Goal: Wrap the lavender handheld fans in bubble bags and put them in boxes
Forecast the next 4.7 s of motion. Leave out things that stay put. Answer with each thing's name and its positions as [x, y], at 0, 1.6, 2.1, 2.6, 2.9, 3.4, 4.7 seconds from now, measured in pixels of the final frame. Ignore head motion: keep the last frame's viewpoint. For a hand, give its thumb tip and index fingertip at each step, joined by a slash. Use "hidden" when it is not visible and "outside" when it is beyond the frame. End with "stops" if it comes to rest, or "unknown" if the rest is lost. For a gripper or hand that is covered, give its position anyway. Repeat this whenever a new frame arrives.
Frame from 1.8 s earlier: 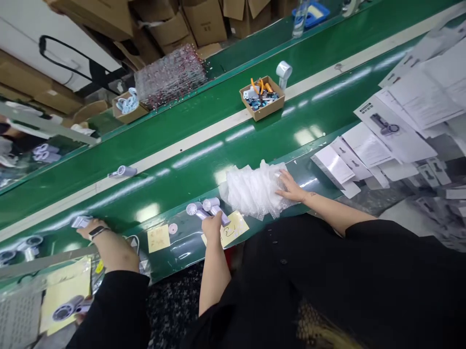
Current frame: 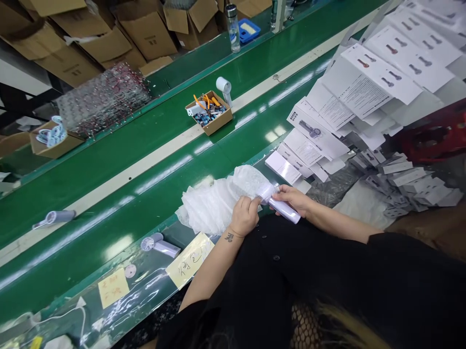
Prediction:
lavender handheld fan: [280, 205] [265, 191] [213, 193] [208, 195] [213, 187] [241, 176] [210, 138]
bubble bag: [252, 183] [261, 192] [215, 192] [206, 194] [210, 186] [237, 177] [211, 138]
white fan box: [282, 168] [282, 168] [276, 180] [259, 179] [262, 157] [265, 172] [219, 142]
left hand: [256, 204]/[260, 201] [252, 191]/[251, 191] [198, 197]/[195, 200] [189, 200]/[186, 202] [191, 191]/[190, 191] [228, 178]/[226, 181] [169, 246]/[158, 256]
right hand: [271, 197]/[275, 193] [287, 179]/[294, 181] [286, 191]/[289, 193] [278, 191]/[278, 192] [281, 178]/[286, 175] [264, 184]/[259, 170] [223, 144]/[217, 135]

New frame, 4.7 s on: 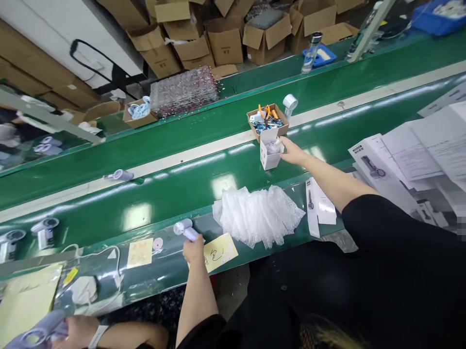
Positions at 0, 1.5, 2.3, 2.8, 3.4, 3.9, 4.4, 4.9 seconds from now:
lavender handheld fan: [274, 148] [297, 146] hidden hidden hidden hidden hidden hidden
lavender handheld fan: [186, 231] [326, 231] [327, 236] [327, 229] [307, 205] [290, 207] [287, 210] [319, 201]
bubble bag: [274, 148] [297, 146] hidden hidden hidden hidden hidden hidden
bubble bag: [287, 208] [290, 202] [297, 208] [316, 221] [299, 201] [282, 202] [280, 206] [310, 198]
white fan box: [270, 152] [295, 143] stops
white fan box: outside outside outside outside outside outside outside [336, 211]
left hand: [202, 235]/[192, 241] [301, 224]/[304, 223] [318, 226]/[317, 225] [329, 224]/[317, 222] [300, 203]/[286, 197] [282, 205]/[269, 195] [279, 209]/[269, 204] [303, 203]/[286, 194]
right hand: [281, 157]/[279, 147] [318, 224]/[315, 219] [320, 225]/[318, 225] [327, 217]/[329, 221] [438, 190]/outside outside/[463, 182] outside [330, 223]/[329, 209]

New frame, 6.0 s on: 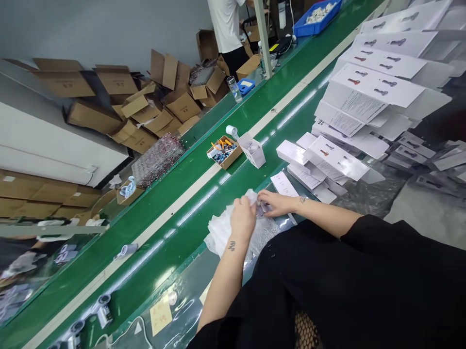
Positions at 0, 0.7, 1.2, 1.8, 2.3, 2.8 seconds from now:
lavender handheld fan: [251, 202] [243, 176] [227, 170] hidden hidden hidden
bubble bag: [251, 199] [243, 176] [227, 170] hidden hidden hidden
white fan box: [261, 207] [245, 176] [233, 167] stops
white fan box: [285, 186] [285, 186] [285, 186] [272, 192] [268, 196] [277, 196]
left hand: [253, 205]/[247, 203] [252, 215]/[251, 216] [255, 221]/[258, 223] [270, 237]/[267, 222] [269, 193]/[266, 191] unknown
right hand: [267, 214]/[259, 203] [251, 182]/[246, 167] [238, 171]/[231, 163] [276, 208]/[277, 190] [325, 179]/[339, 164] [340, 174]/[350, 159]

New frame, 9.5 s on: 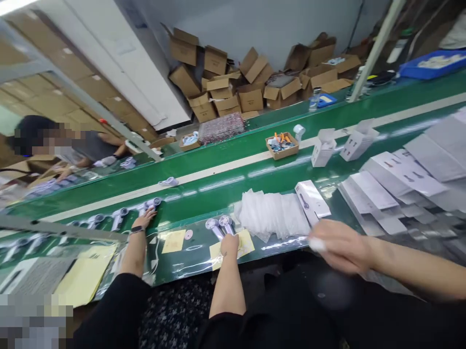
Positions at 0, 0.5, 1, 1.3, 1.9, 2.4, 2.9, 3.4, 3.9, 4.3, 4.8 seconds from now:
lavender handheld fan: [226, 226] [302, 218] [327, 231] [320, 226] [313, 229] [321, 221] [310, 220] [296, 204] [308, 194] [297, 208] [297, 213]
bubble bag: [293, 214] [293, 214] [296, 207] [297, 198] [289, 196] [326, 215] [317, 214] [302, 198] [311, 189] [302, 205] [300, 210]
white fan box: [400, 174] [400, 174] [400, 174] [400, 174] [400, 174] [400, 174] [404, 170] [393, 169] [321, 215] [310, 216] [306, 209]
left hand: [233, 229]/[229, 227] [301, 227]/[299, 234] [297, 213]/[298, 215] [299, 209]/[299, 209] [308, 220]/[310, 216] [320, 207]/[310, 199] [321, 204]/[315, 201] [301, 185]/[292, 184] [306, 176]/[298, 176] [305, 214]/[313, 212] [310, 223]/[312, 210]

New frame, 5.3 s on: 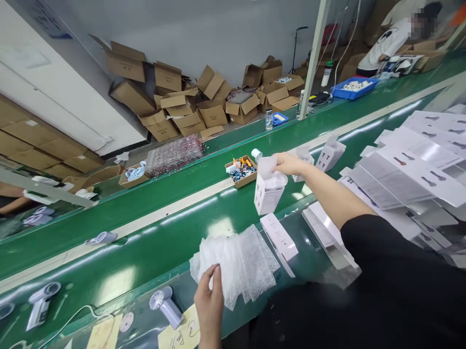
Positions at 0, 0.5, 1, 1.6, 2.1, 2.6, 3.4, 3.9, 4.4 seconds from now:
lavender handheld fan: [166, 305] [165, 304] [224, 285] [304, 260] [313, 311] [299, 304] [308, 296] [289, 268] [270, 221]
bubble bag: [256, 258] [256, 258] [256, 258] [256, 258] [266, 264] [265, 253] [275, 264] [284, 268] [266, 224]
white fan box: [269, 188] [275, 179] [281, 171] [288, 165] stops
left hand: [218, 274]/[216, 269] [182, 319]/[179, 327] unknown

